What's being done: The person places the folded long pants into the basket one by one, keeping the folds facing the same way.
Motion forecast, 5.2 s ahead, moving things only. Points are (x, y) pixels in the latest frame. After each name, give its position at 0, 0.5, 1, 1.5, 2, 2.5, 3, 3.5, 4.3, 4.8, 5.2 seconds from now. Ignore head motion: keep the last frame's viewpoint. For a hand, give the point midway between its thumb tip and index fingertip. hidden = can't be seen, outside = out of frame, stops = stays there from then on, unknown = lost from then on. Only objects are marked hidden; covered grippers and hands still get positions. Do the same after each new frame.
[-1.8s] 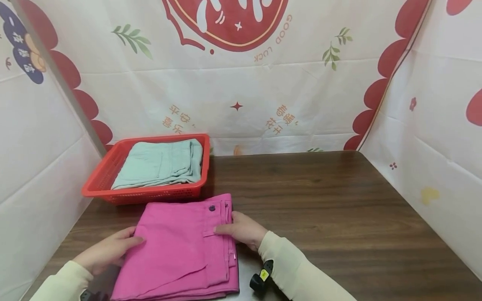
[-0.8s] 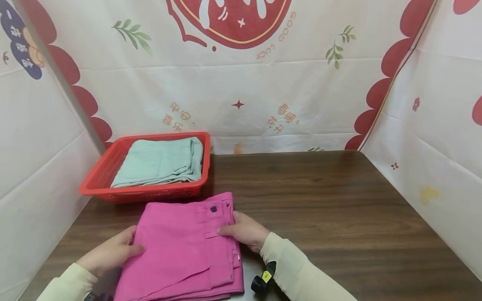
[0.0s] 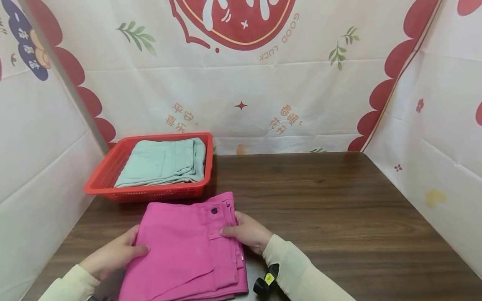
folded pink pants: (187, 247) (187, 246) (189, 238) (191, 228) (192, 222) (191, 218) (193, 214) (193, 212) (190, 208) (188, 207) (187, 204)
left hand: (159, 239) (159, 239) (158, 229) (155, 220) (156, 213) (154, 207) (157, 205) (155, 202) (152, 200) (151, 197) (150, 195)
right hand: (227, 225) (230, 221) (233, 214) (237, 204) (239, 197) (239, 194) (240, 192) unknown

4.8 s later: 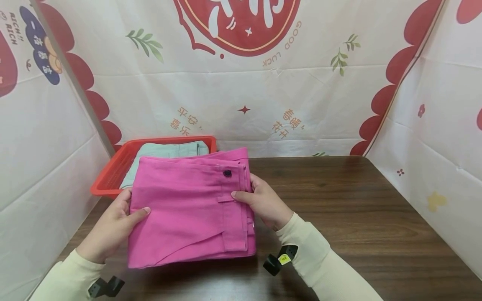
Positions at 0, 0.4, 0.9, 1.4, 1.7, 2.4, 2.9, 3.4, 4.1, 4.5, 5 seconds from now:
folded pink pants: (193, 207) (192, 205) (191, 203) (190, 199) (189, 198) (185, 191) (183, 183) (178, 174) (177, 159) (175, 153) (173, 147)
left hand: (156, 198) (156, 196) (156, 195) (156, 193) (154, 191) (150, 183) (148, 176) (144, 168) (141, 151) (141, 141) (140, 139)
right hand: (239, 184) (237, 183) (236, 182) (235, 180) (234, 179) (231, 172) (229, 166) (225, 159) (223, 148) (222, 143) (221, 136)

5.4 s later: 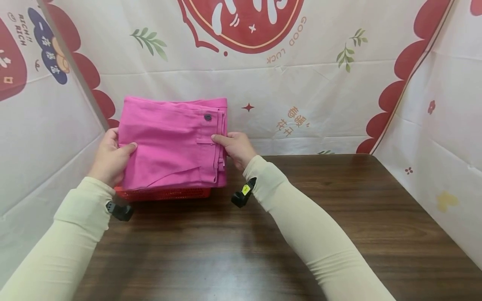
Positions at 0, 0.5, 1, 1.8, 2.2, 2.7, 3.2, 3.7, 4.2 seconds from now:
folded pink pants: (173, 143) (172, 142) (170, 142) (162, 142) (162, 147) (167, 156) stops
left hand: (142, 136) (140, 136) (139, 138) (136, 134) (134, 141) (137, 149) (144, 165) (147, 177) (148, 182)
right hand: (220, 138) (216, 131) (215, 135) (208, 134) (207, 139) (210, 148) (208, 154) (207, 162) (206, 169)

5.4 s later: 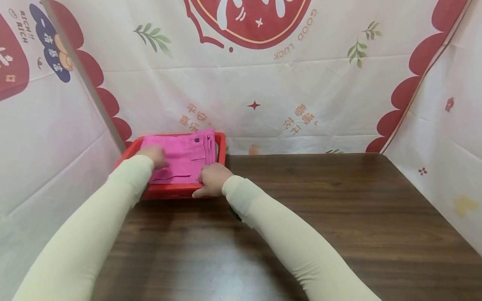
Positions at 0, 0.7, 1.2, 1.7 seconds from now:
left hand: (175, 165) (214, 151) (215, 155) (178, 155)

